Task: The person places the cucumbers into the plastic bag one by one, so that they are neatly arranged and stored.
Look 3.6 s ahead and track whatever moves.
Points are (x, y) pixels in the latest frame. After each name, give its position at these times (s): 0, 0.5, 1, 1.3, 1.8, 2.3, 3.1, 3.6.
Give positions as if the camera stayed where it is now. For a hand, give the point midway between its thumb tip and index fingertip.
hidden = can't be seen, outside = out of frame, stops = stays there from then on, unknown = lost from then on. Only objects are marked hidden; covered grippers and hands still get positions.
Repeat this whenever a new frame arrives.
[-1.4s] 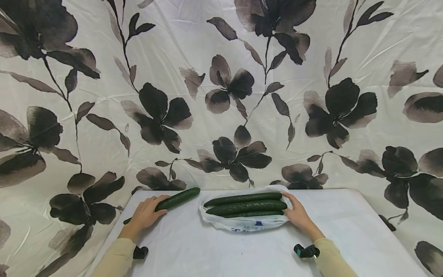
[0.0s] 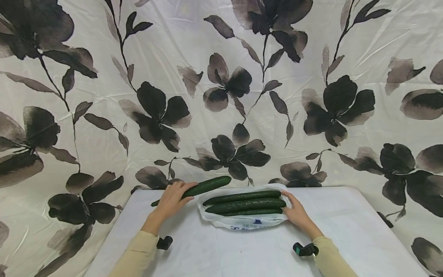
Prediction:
long green cucumber: (192, 191) (209, 192) (223, 194) (230, 194) (240, 194) (246, 194) stops
left hand: (190, 190) (206, 191) (220, 192) (226, 193) (236, 192) (242, 192) stops

